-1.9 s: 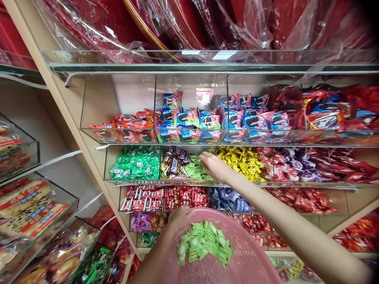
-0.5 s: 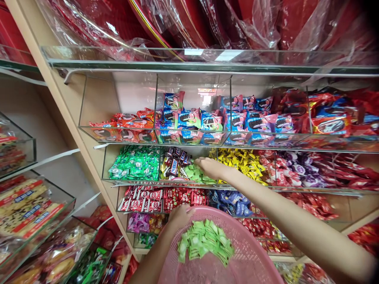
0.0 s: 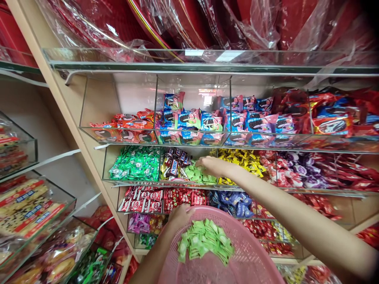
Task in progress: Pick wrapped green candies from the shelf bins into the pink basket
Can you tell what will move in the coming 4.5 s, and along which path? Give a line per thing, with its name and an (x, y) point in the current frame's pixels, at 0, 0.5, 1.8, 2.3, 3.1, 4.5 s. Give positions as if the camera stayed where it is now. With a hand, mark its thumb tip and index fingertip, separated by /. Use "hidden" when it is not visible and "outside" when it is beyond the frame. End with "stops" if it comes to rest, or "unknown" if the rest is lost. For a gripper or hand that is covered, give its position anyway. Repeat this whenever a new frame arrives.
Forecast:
right hand: (205, 173)/(196, 170) (206, 173)/(198, 168) (205, 173)/(203, 170) (204, 169)/(204, 167) (201, 171)/(202, 167) (200, 175)/(201, 171)

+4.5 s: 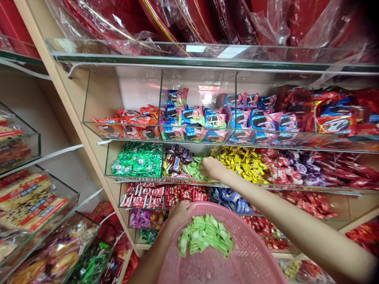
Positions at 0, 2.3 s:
right hand: (203, 172)/(203, 168) (193, 230)/(189, 229)

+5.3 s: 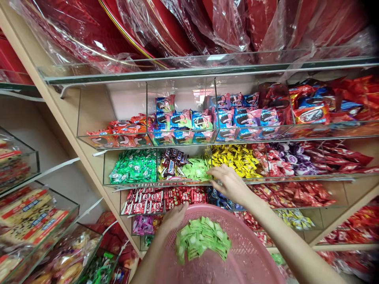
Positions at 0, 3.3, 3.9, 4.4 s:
small handful of light green wrapped candies: hidden hidden (191, 165) (194, 158)
left hand: (189, 203)/(189, 209) (186, 203)/(183, 216) stops
right hand: (211, 180)/(205, 176) (198, 168)/(196, 164) (187, 178)/(195, 173) (197, 168)/(195, 160)

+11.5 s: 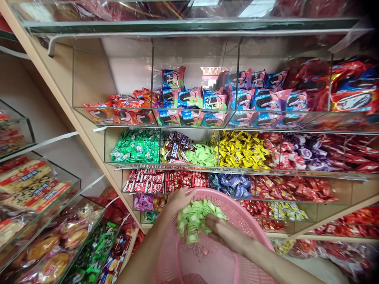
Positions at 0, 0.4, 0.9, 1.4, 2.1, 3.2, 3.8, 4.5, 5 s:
pile of light green wrapped candies: (199, 218) (194, 220) (195, 221) (189, 223) (201, 220) (206, 215) (204, 215) (192, 220) (202, 214)
right hand: (210, 232)/(204, 232) (202, 212)/(200, 214) (196, 223)/(195, 218) (193, 224)/(194, 215) (197, 255)/(196, 247) (180, 221)/(175, 219) (178, 222)/(177, 223) (198, 216)/(201, 220) (186, 233)/(188, 230)

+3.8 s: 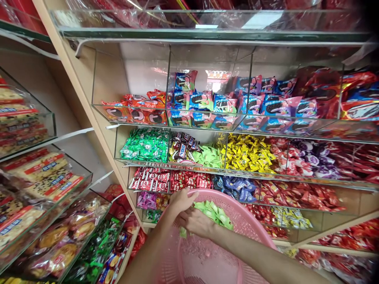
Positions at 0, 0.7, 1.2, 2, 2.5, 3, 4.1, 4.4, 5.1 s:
pile of light green wrapped candies: (208, 215) (197, 220) (206, 214) (200, 221) (209, 216) (199, 221) (206, 216) (207, 215) (204, 220)
right hand: (183, 221)/(181, 222) (203, 216)/(205, 220) (190, 232)/(192, 229) (196, 212)/(192, 211) (188, 224)/(185, 223) (191, 215)/(193, 217) (183, 242)/(186, 243) (184, 237)/(185, 238) (217, 163)/(217, 163)

